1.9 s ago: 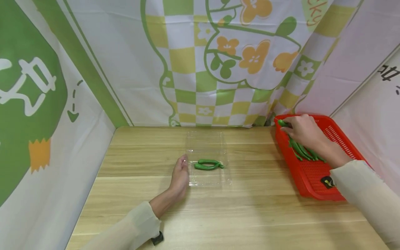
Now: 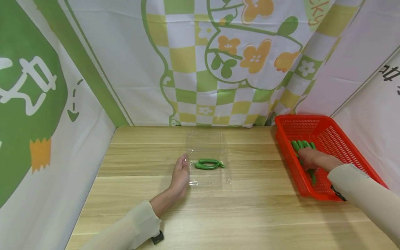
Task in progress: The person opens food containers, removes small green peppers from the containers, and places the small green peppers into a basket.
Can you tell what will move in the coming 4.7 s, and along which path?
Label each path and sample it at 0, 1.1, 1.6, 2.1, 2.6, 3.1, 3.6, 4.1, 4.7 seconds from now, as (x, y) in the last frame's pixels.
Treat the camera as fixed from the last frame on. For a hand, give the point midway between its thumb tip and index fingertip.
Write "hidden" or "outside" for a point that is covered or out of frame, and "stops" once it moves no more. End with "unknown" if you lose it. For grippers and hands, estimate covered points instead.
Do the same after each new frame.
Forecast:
small green pepper: (208, 167) (208, 167) (208, 167) (208, 167) (208, 167) (208, 167) (208, 167) (208, 167) (197, 169)
right hand: (296, 164) (297, 160) (292, 145) (273, 134) (245, 139) (222, 150) (207, 160) (201, 167) (198, 170)

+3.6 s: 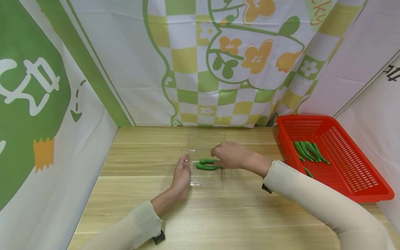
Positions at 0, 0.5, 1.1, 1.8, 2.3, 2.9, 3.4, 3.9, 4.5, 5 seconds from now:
small green pepper: (208, 168) (208, 168) (198, 169) hidden hidden (201, 165) (206, 161) (210, 157) (227, 148) (246, 136)
right hand: (209, 160) (202, 168) (199, 170) (199, 172) (200, 172) (202, 171) (205, 167) (211, 162) (225, 152) (244, 141)

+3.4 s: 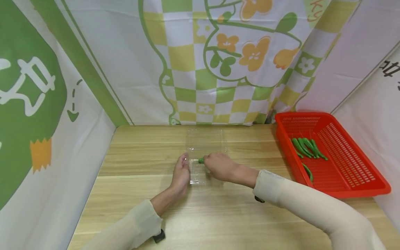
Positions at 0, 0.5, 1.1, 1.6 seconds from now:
small green pepper: (204, 159) (208, 155) (225, 146) (244, 133)
right hand: (204, 165) (209, 160) (223, 150) (242, 139)

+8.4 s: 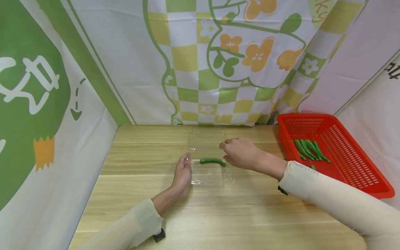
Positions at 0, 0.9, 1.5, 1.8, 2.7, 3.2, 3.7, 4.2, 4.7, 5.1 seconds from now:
small green pepper: (213, 160) (213, 160) (201, 161) (201, 161) (203, 163) (204, 159) (208, 156) (216, 149) (231, 140) (248, 129)
right hand: (217, 153) (204, 160) (201, 161) (202, 160) (202, 163) (202, 160) (207, 158) (212, 150) (225, 143) (241, 132)

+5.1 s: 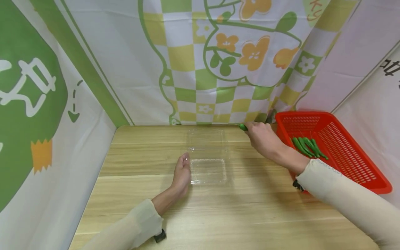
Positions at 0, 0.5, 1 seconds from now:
small green pepper: (244, 127) (270, 117) hidden
right hand: (239, 131) (266, 123) unknown

